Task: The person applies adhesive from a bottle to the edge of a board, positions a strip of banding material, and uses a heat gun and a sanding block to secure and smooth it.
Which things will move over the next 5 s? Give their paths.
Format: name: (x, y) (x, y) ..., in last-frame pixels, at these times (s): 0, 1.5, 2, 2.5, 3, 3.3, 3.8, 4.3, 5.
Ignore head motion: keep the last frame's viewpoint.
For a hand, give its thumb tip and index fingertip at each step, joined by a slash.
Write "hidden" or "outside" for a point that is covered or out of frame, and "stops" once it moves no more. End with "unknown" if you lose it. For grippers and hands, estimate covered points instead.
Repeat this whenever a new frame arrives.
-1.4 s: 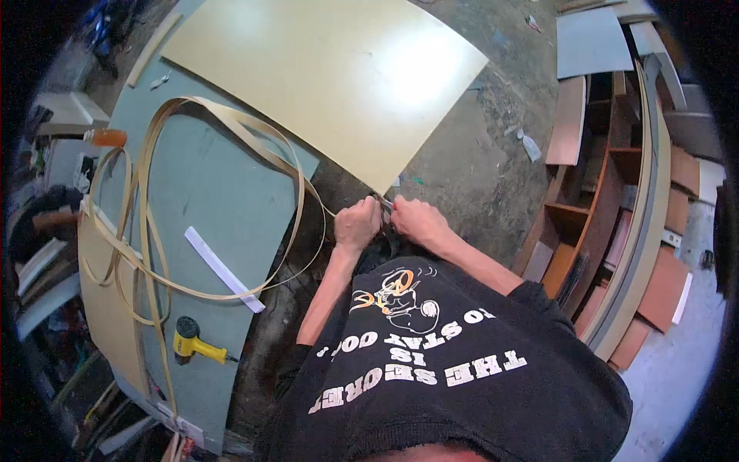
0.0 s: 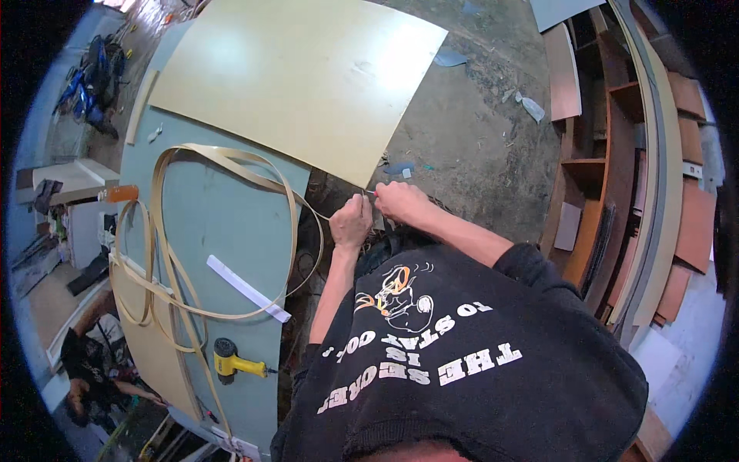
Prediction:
long beige edge banding strip: (225, 159) (218, 181) (218, 189) stops
red utility knife: (373, 193) (268, 205) stops
left hand: (366, 198)/(360, 206) (309, 233)/(303, 229) (383, 180)/(349, 161) (378, 181)/(353, 162) (380, 184)/(358, 165) (382, 187)/(356, 165) (382, 186)/(355, 166) (382, 172)/(362, 158) (307, 315)/(311, 317)
right hand: (382, 201)/(389, 197) (339, 200)/(326, 174) (385, 173)/(360, 156) (382, 170)/(365, 157) (383, 174)/(366, 159) (383, 172)/(364, 159) (393, 163)/(364, 147) (391, 157)/(371, 142) (402, 185)/(405, 182)

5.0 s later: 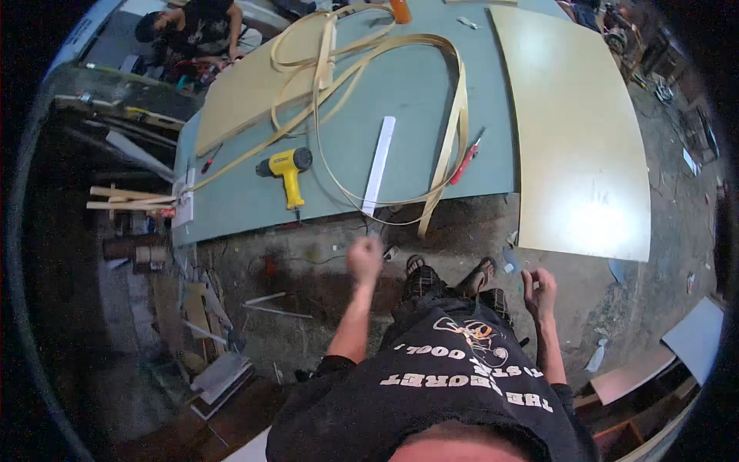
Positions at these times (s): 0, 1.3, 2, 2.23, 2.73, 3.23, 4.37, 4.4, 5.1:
yellow heat gun: (285, 169) (573, 275) (610, 285) (616, 279) (574, 268) (506, 270) (629, 294) stops
left hand: (377, 235)/(375, 239) (542, 322)/(565, 288) (529, 149)/(521, 129) (530, 153)/(523, 131) (532, 157)/(532, 137) (535, 146)/(539, 139) (528, 159)/(524, 136) (527, 159)/(523, 136) (521, 157)/(519, 135)
right hand: (525, 274)/(529, 275) (551, 300)/(559, 287) (612, 299)/(607, 295) (617, 293)/(613, 290) (574, 290)/(571, 283) (501, 291)/(506, 282) (604, 298)/(601, 296) stops

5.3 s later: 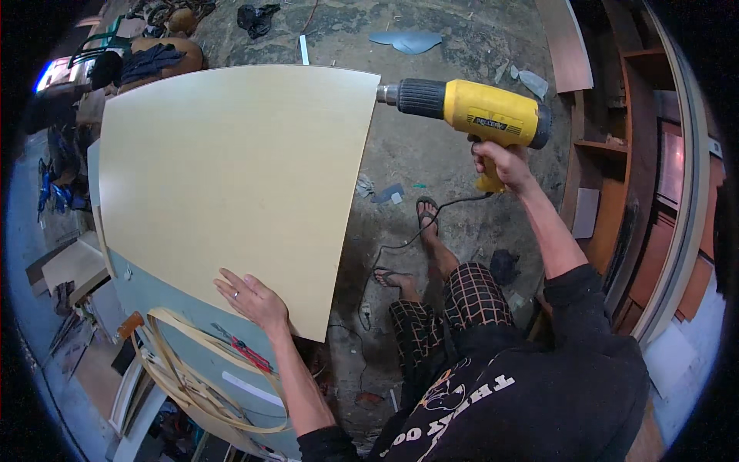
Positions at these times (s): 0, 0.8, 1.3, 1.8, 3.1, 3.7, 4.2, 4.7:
yellow heat gun: (478, 111) (477, 139) (472, 157) (470, 164) (468, 155) (471, 181) (502, 121) (502, 127)
right hand: (477, 147)/(473, 143) (468, 181)/(467, 183) (467, 189)/(467, 191) (462, 194)/(463, 197) (464, 186)/(464, 185) (464, 219)/(462, 205) (488, 156)/(487, 170) (492, 158)/(489, 165)

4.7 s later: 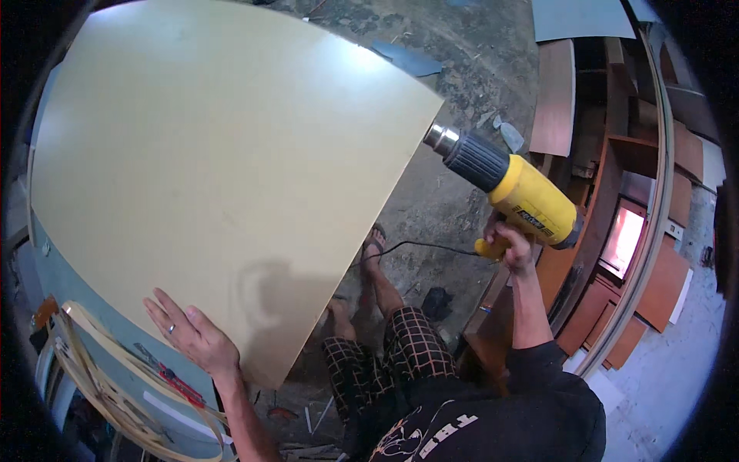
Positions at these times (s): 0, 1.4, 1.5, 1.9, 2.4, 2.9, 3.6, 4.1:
yellow heat gun: (520, 194) (515, 204) (509, 218) (453, 282) (395, 347) (368, 452) outside (219, 451)
long white sanding block: (179, 412) (179, 412) (179, 412) (179, 412) (179, 412) (179, 412) (179, 412) (195, 418)
left hand: (188, 307)/(156, 288) (189, 308)/(156, 289) (190, 307)/(157, 288) (188, 304)/(159, 285) (162, 337)/(166, 304) outside outside (218, 456)/(226, 449)
right hand: (500, 222)/(493, 227) (495, 238)/(492, 232) (487, 250)/(485, 243) (444, 305)/(442, 288) (403, 364)/(396, 340) (388, 457)/(358, 446) (273, 449)/(243, 450) (229, 424)/(215, 412)

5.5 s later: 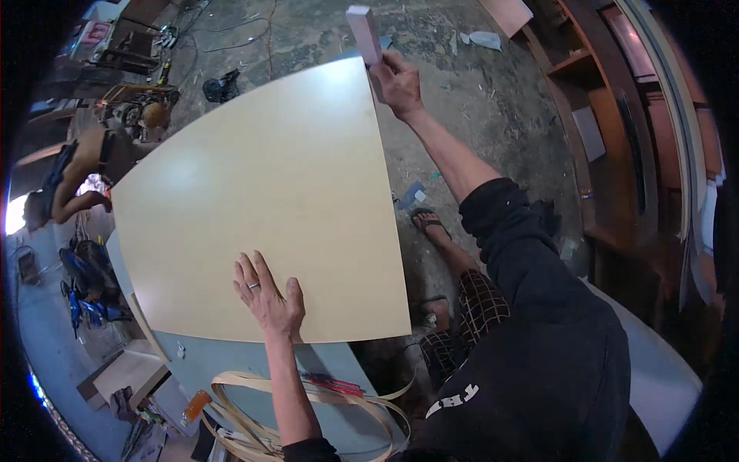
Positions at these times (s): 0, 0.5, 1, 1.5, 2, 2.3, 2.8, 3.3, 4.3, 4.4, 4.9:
long white sanding block: (367, 44) (379, 85) (396, 86) (367, 41) (375, 116) (390, 94) (364, 63) (378, 76) (367, 76) (361, 75) (343, 78)
right hand: (369, 68)/(367, 59) (377, 105)/(375, 96) (401, 79)/(388, 71) (372, 61)/(366, 50) (382, 128)/(378, 115) (398, 88)/(381, 86) (373, 77)/(375, 66) (382, 76)/(382, 66) (374, 86)/(378, 73) (373, 85)/(375, 73) (367, 90)/(363, 81)

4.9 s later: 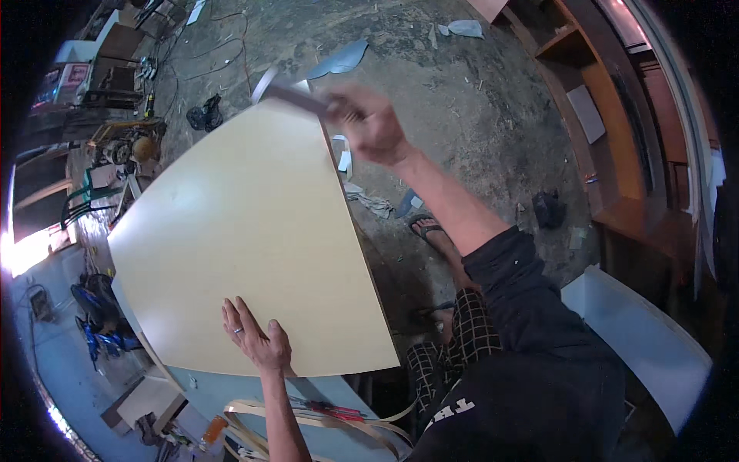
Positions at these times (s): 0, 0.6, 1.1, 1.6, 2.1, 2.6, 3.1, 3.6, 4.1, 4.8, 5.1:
long white sanding block: (303, 99) (349, 121) (394, 341) (342, 307) (379, 304) (424, 316) (463, 286) (482, 221) (456, 250) (285, 403) (285, 403)
large cream laminated board: (254, 243) (254, 243) (254, 243) (254, 243) (254, 243) (254, 243) (254, 243) (254, 243) (254, 243) (221, 251) (235, 243)
left hand: (275, 317)/(238, 296) (274, 316)/(239, 292) (274, 313)/(238, 292) (268, 313)/(234, 292) (262, 306)/(232, 286) (349, 340)/(316, 307) (389, 360)/(367, 335) (343, 375)/(315, 339) (358, 374)/(302, 355) (352, 369)/(354, 347) (329, 351)/(343, 334)
right hand: (333, 108)/(329, 97) (351, 146)/(350, 130) (398, 335)/(386, 331) (379, 282)/(373, 276) (408, 339)/(398, 331) (443, 332)/(438, 324) (473, 295)/(468, 286) (496, 232)/(490, 223) (450, 264)/(444, 255) (237, 341)/(216, 330) (348, 123)/(373, 105)

